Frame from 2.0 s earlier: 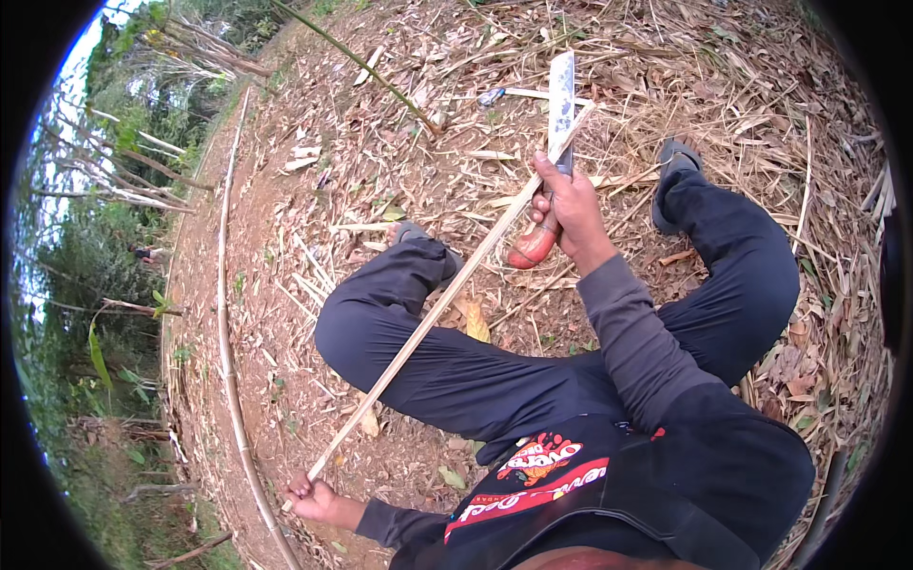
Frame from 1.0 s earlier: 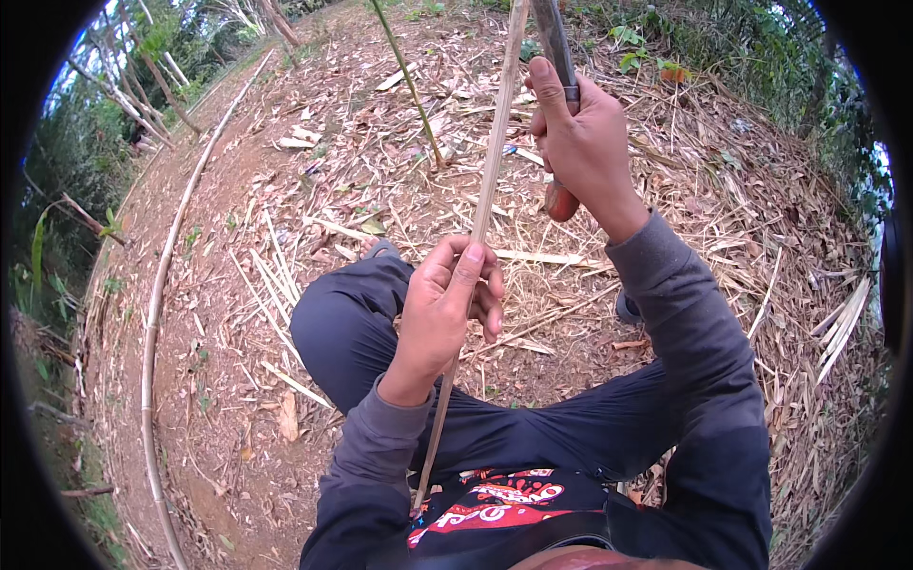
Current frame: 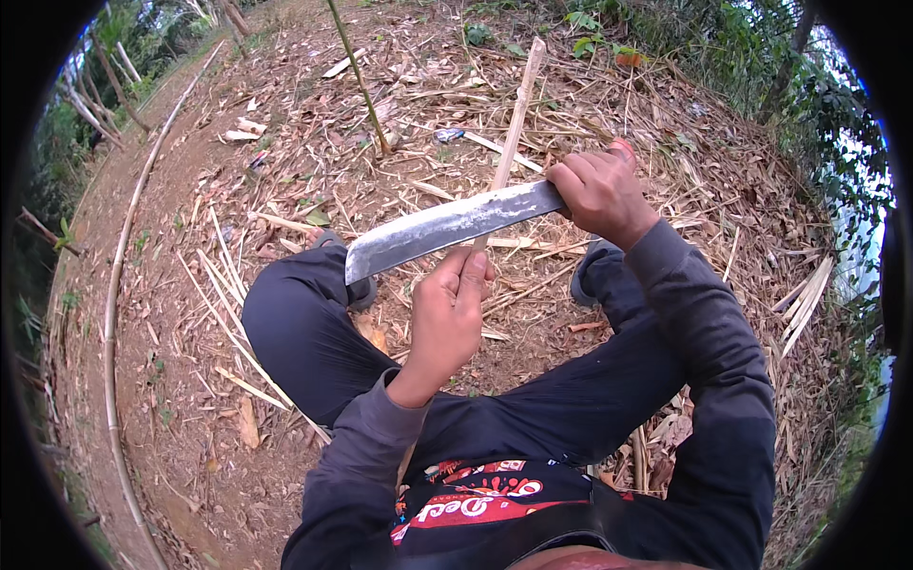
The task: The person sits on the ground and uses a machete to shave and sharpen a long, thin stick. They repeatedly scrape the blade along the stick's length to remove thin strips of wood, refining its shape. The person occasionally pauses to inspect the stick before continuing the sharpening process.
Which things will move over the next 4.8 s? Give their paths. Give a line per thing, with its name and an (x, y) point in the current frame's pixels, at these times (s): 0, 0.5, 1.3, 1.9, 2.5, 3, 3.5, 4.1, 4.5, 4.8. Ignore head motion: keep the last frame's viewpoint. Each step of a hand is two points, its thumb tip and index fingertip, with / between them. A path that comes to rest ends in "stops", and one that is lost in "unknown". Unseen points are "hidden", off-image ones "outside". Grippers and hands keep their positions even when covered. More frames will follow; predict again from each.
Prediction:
machete with red-brown handle: (485, 214) (520, 131) (511, 142) (610, 119) (495, 110) (541, 102) (425, 273) (441, 280) (450, 261) (466, 184)
long thin bamboo strip: (475, 256) (468, 274) (471, 291) (471, 281) (464, 250) (483, 261) (459, 262) (468, 258) (460, 255) (454, 259)
left hand: (478, 253)/(487, 276) (476, 275)/(486, 293) (478, 294)/(482, 315) (471, 276)/(484, 301) (467, 208)/(484, 226) (476, 258)/(496, 286) (451, 257)/(471, 263) (459, 259)/(477, 288) (459, 258)/(465, 295) (448, 259)/(463, 286)
right hand: (558, 179)/(568, 179) (581, 179)/(596, 170) (578, 173)/(596, 171) (610, 168)/(615, 187) (493, 193)/(499, 205) (519, 156)/(527, 178) (466, 290)/(510, 250) (482, 292)/(523, 239) (494, 278)/(529, 214) (516, 203)/(560, 167)

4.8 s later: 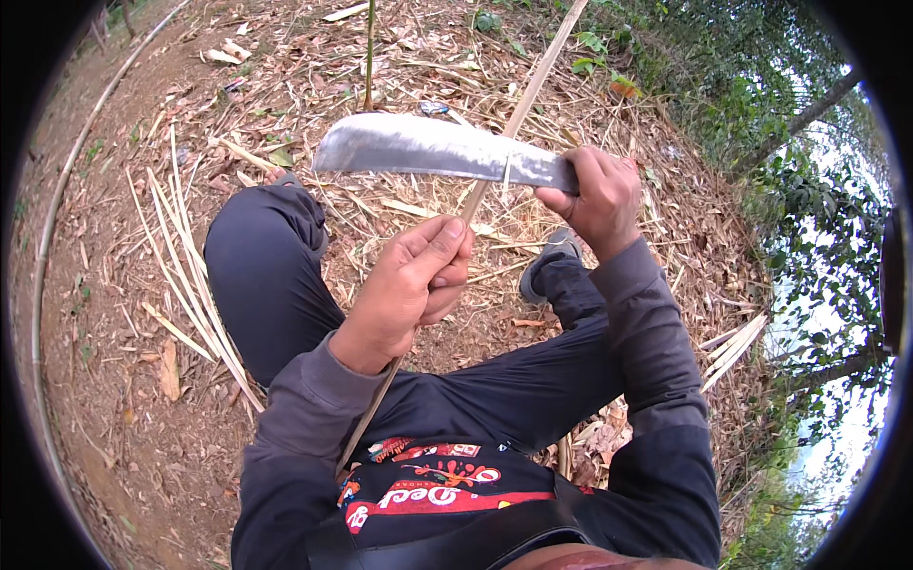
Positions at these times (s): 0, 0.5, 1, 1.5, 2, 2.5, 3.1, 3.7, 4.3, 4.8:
machete with red-brown handle: (478, 155) (581, 77) (603, 88) (575, 113) (546, 90) (576, 100) (584, 117) (526, 22) (560, 51) (514, 36)
long thin bamboo strip: (462, 225) (466, 243) (465, 228) (460, 231) (550, 77) (456, 251) (457, 240) (423, 169) (452, 181) (445, 182)
left hand: (456, 224)/(463, 254) (468, 238)/(471, 268) (471, 225)/(479, 247) (460, 218)/(437, 191) unknown
right hand: (526, 187)/(572, 166) (596, 128)/(617, 152) (600, 102)/(561, 128) (535, 108)/(534, 121) (529, 110)/(524, 122) (550, 105)/(540, 114) (580, 103)/(545, 124) (525, 86)/(513, 90) (513, 106)/(506, 118) (500, 113)/(504, 134)

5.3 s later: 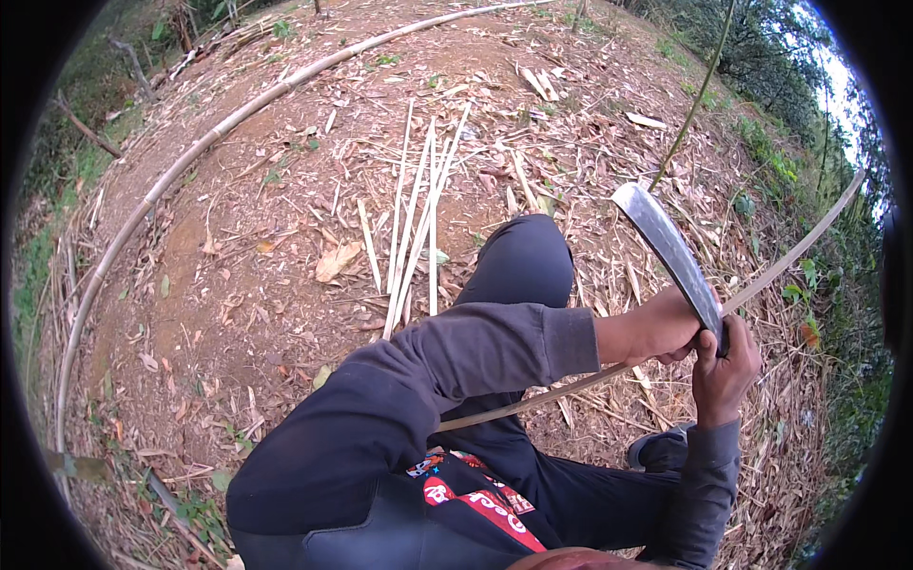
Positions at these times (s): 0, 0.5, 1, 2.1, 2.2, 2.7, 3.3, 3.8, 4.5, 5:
machete with red-brown handle: (685, 271) (687, 273) (702, 269) (703, 250) (698, 254) (706, 261) (699, 282) (720, 272) (717, 279) (702, 280)
long thin bamboo strip: (649, 356) (644, 366) (668, 339) (692, 313) (689, 314) (693, 315) (679, 298) (701, 297) (693, 290) (674, 280)
left hand: (715, 309)/(718, 318) (721, 310)/(715, 339) (718, 307)/(716, 325) (715, 289)/(714, 310) (711, 291)/(712, 310) (716, 294)/(710, 314) (694, 281)/(697, 297) (709, 277)/(705, 296) (695, 277)/(693, 296) (676, 264)/(678, 281)
right hand: (696, 330)/(723, 324) (710, 334)/(734, 324) (716, 323)/(749, 320) (721, 305)/(744, 317) (711, 307)/(739, 317) (718, 307)/(749, 315) (697, 309)/(726, 331) (727, 297)/(756, 314) (710, 299)/(743, 315) (686, 299)/(718, 316)

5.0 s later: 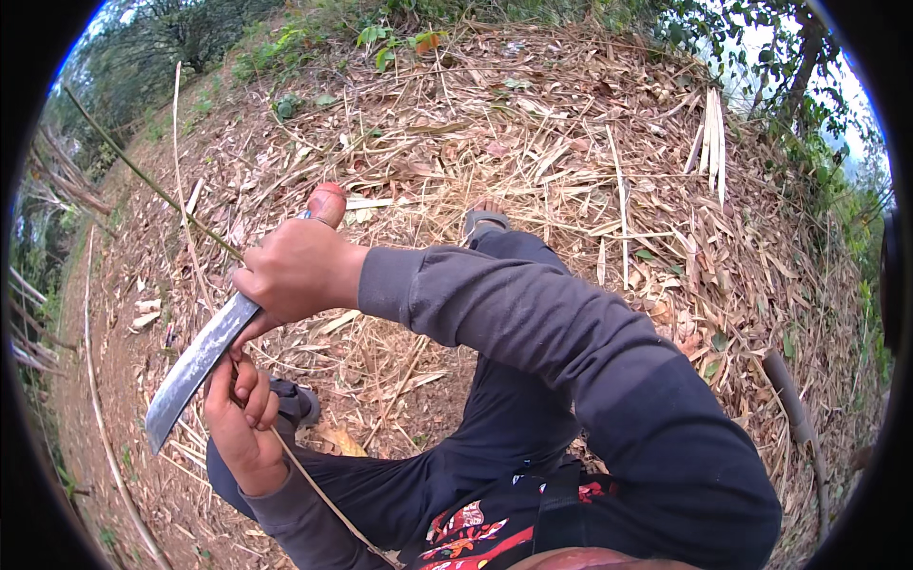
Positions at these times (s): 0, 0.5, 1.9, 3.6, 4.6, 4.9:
machete with red-brown handle: (228, 322) (242, 199) (228, 265) (293, 114) (267, 141) (269, 188)
long thin bamboo strip: (233, 356) (230, 338) (256, 339) (348, 373) (161, 267) (121, 234)
left hand: (218, 352)/(232, 354) (218, 343)/(237, 353) (246, 337)/(263, 349) (308, 293)/(321, 296) unknown
right hand: (248, 343)/(274, 283) (246, 229)/(304, 208) (245, 293)/(291, 245) (328, 122)/(325, 107) (250, 141)/(259, 175) (247, 177)/(255, 211)

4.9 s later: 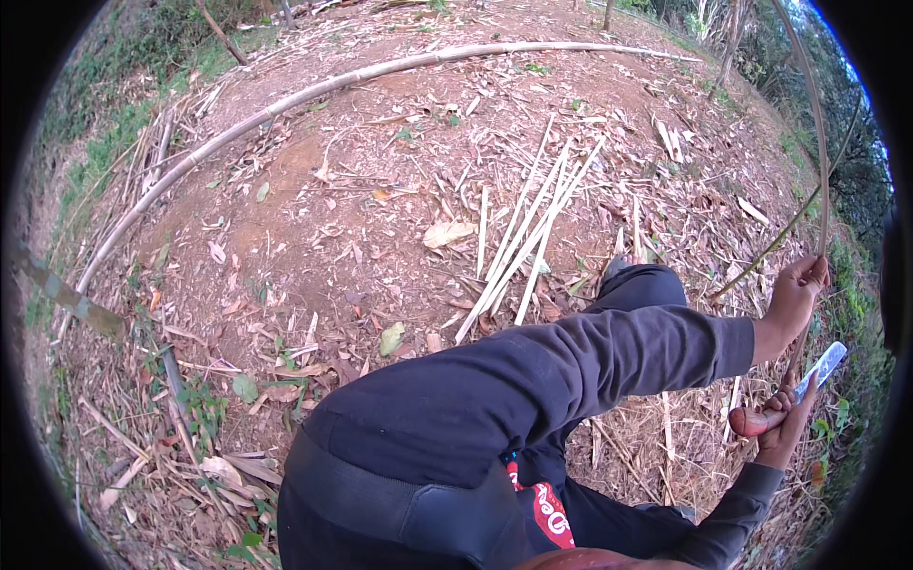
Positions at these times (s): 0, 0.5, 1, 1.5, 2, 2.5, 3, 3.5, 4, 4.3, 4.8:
machete with red-brown handle: (803, 388) (797, 420) (793, 442) (819, 439) (842, 442) (824, 371) (753, 369) (749, 380) (767, 369) (826, 367) (825, 387)
long thin bamboo strip: (823, 242) (783, 230) (724, 297) (747, 335) (760, 373) (747, 399) (751, 416) (745, 378) (768, 348) (779, 362) (775, 353)
left hand: (823, 265)/(825, 282) (798, 330)/(800, 345) (803, 383)/(801, 351) (799, 368)/(783, 351) (801, 376)/(780, 394) (775, 382)/(772, 394) (762, 403)/(762, 420) (742, 369)/(739, 391) (746, 349)/(748, 366) (750, 362)/(745, 378) (752, 348)/(747, 362)
right hand: (817, 373)/(792, 367) (802, 393)/(796, 392) (806, 417)/(804, 410) (835, 411)/(823, 412) (845, 425)/(824, 421) (806, 409)/(806, 422) (748, 415)/(777, 418) (724, 403)/(757, 413) (739, 382)/(771, 400) (806, 364)/(801, 396) (811, 392)/(806, 423)

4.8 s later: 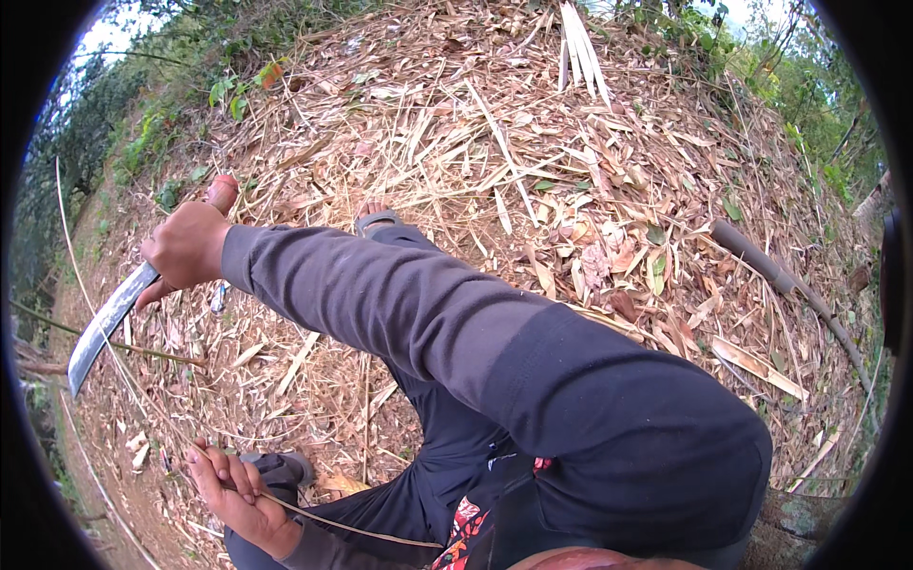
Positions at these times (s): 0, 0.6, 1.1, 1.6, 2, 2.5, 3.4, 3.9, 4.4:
machete with red-brown handle: (131, 289) (137, 264) (125, 286) (137, 257) (198, 148) (238, 101) (240, 126) (148, 255) (138, 215)
long thin bamboo strip: (164, 416) (186, 412) (193, 420) (210, 434) (269, 412) (306, 409) (261, 443) (235, 384) (246, 374)
left hand: (186, 457)/(196, 438) (199, 443)/(208, 430) (206, 445)/(215, 435) (213, 445)/(224, 441) (261, 411)/(274, 412) (297, 404)/(311, 406) (258, 435)/(266, 436) (202, 351)/(210, 354) (228, 373)/(263, 368)
right hand: (146, 313)/(175, 259) (146, 288)/(185, 249) (138, 303)/(173, 264) (157, 271)/(191, 235) (209, 172)/(258, 164) (242, 122)/(280, 123) (230, 127)/(251, 156) (145, 280)/(169, 282) (148, 255)/(163, 254)

